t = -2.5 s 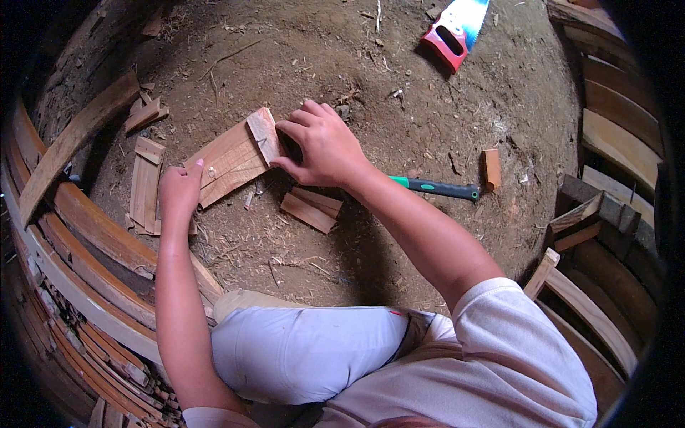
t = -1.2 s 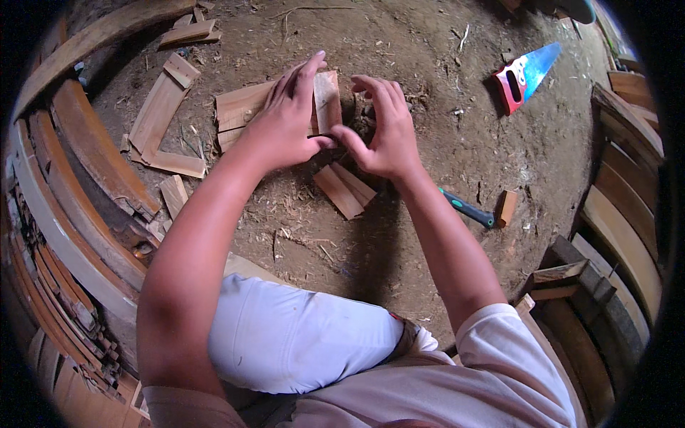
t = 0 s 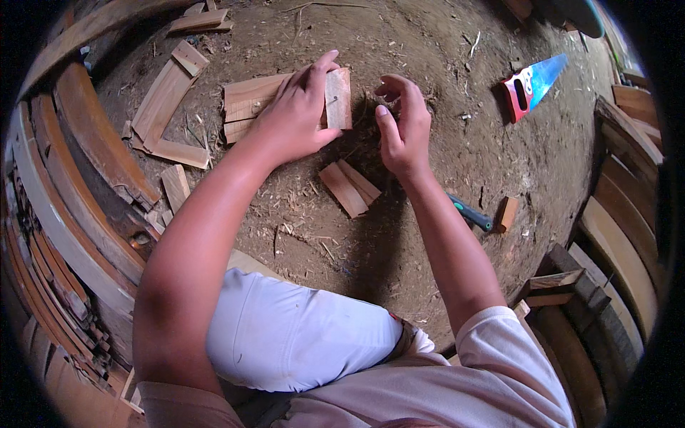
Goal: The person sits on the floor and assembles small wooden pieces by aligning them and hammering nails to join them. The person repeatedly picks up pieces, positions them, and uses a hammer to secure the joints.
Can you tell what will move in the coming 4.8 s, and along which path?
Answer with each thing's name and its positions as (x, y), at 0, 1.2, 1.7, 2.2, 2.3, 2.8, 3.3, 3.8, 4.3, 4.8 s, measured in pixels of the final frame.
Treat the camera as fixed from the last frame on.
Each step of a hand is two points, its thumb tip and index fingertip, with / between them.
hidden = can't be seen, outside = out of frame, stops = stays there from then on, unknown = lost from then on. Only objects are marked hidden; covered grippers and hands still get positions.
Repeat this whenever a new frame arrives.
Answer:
left hand: (337, 127)/(334, 51) (335, 122)/(343, 64) stops
right hand: (377, 110)/(386, 82) (379, 108)/(387, 83) (370, 121)/(368, 83) (366, 123)/(367, 81) (365, 123)/(366, 82) (367, 123)/(367, 81) (365, 123)/(368, 82) (367, 118)/(370, 83) (359, 119)/(368, 83) (351, 125)/(360, 88)

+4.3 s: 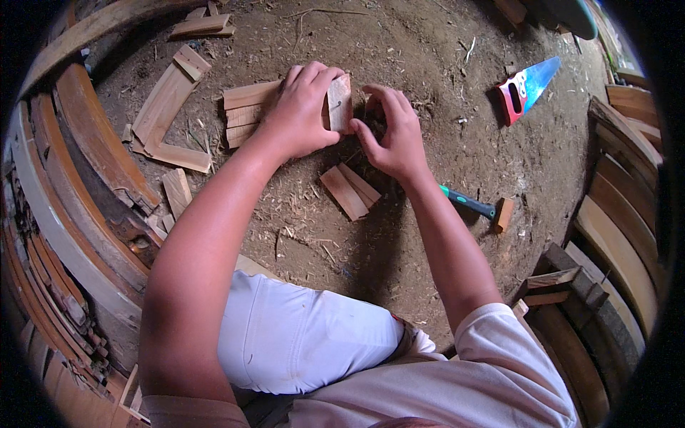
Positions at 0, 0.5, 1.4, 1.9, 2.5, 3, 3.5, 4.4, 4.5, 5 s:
claw hammer with green and black handle: (446, 193) (446, 193) (446, 193) (446, 193) (446, 193) (446, 193) (446, 193) (422, 150) (393, 153) (412, 144)
right hand: (359, 123)/(367, 89) (351, 130)/(359, 94) (354, 138)/(358, 97) (354, 135)/(356, 98) (355, 138)/(356, 97) (354, 137)/(358, 99) (441, 170)/(441, 145) (460, 206)/(459, 170) (454, 202)/(450, 166) (452, 202)/(454, 164)

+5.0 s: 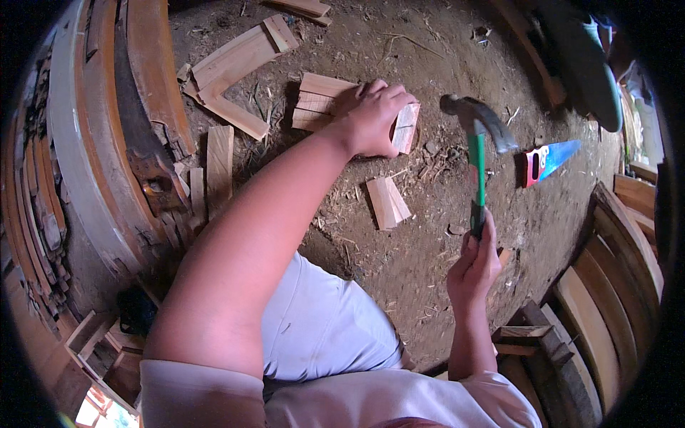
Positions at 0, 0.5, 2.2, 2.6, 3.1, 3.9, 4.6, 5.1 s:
claw hammer with green and black handle: (479, 178) (476, 187) (468, 173) (483, 169) (507, 191) (466, 172) (516, 182) (447, 174)
left hand: (394, 148)/(413, 103) (394, 150)/(413, 102) (401, 150)/(417, 106) (400, 149)/(416, 105) (399, 149)/(417, 104) (396, 156)/(418, 96) (376, 145)/(397, 96) (378, 146)/(397, 96)
right hand: (469, 236)/(480, 206) (459, 239)/(472, 213) (466, 238)/(477, 213) (471, 238)/(484, 211) (462, 235)/(474, 211) (449, 234)/(460, 216) (466, 243)/(483, 221) (450, 234)/(464, 211)

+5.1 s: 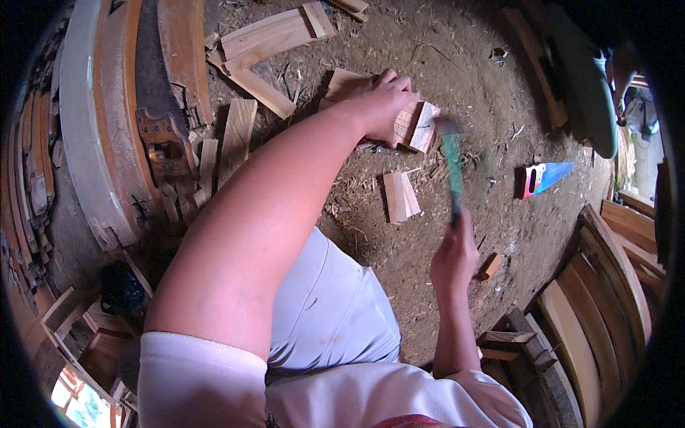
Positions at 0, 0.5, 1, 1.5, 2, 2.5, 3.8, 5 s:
claw hammer with green and black handle: (455, 174) (449, 175) (458, 173) (471, 167) (465, 172) (464, 184) (466, 199) (466, 199)
left hand: (390, 141)/(415, 96) (391, 145)/(415, 97) (389, 145)/(413, 99) (387, 143)/(412, 97) (385, 141)/(412, 96) (390, 145)/(427, 89) (387, 133)/(417, 95) (381, 137)/(411, 95)
right hand: (454, 230)/(469, 210) (450, 228)/(462, 205) (456, 229)/(468, 208) (456, 227)/(468, 207) (449, 226)/(461, 208) (455, 229)/(466, 214) (395, 141)/(422, 129) (395, 135)/(432, 113)

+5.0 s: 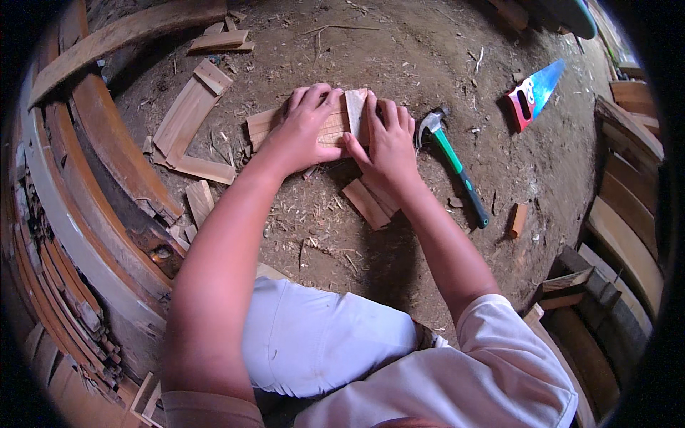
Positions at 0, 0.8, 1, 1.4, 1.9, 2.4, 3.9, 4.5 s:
left hand: (334, 147)/(340, 90) (338, 144)/(328, 82) (273, 95)/(248, 94) (259, 110)/(233, 133) (271, 114)/(240, 125) (274, 116)/(246, 132) (308, 155)/(300, 85) (310, 151)/(311, 93)
right hand: (346, 137)/(373, 94) (374, 135)/(391, 95) (383, 130)/(388, 103) (355, 124)/(374, 94) (348, 130)/(370, 92) (350, 128)/(370, 92) (391, 110)/(390, 100) (389, 110)/(388, 100)

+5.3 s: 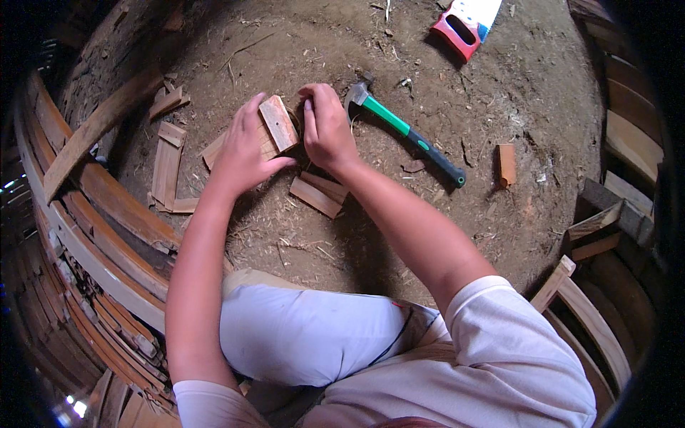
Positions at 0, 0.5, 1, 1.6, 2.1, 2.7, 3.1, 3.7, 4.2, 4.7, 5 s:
wooden panel with nailed cross strip: (253, 139) (248, 131) (157, 186) (285, 215) (266, 178) (232, 185) (230, 179) (234, 173) (233, 178) stops
claw hammer with green and black handle: (406, 129) (406, 129) (406, 129) (406, 129) (406, 129) (401, 112) (371, 120) (242, 201) (259, 205) (248, 202) (258, 204)
left hand: (286, 156)/(262, 94) (278, 144)/(238, 90) (194, 161)/(106, 136) (196, 167)/(226, 169) (266, 190)/(253, 164) (225, 183)/(217, 167) (229, 168)/(230, 169) (229, 164)/(224, 163) (219, 164)/(222, 173) (225, 167)/(223, 168) (220, 169)/(217, 166)
right hand: (309, 101)/(307, 93) (306, 103)/(304, 94) (298, 104)/(298, 97) (329, 272)/(311, 237) (262, 225)/(266, 216) (447, 150)/(452, 137) (416, 149)/(429, 152) (353, 244)/(353, 224) (352, 235)/(353, 214) (356, 242)/(352, 221) (355, 236)/(353, 217)

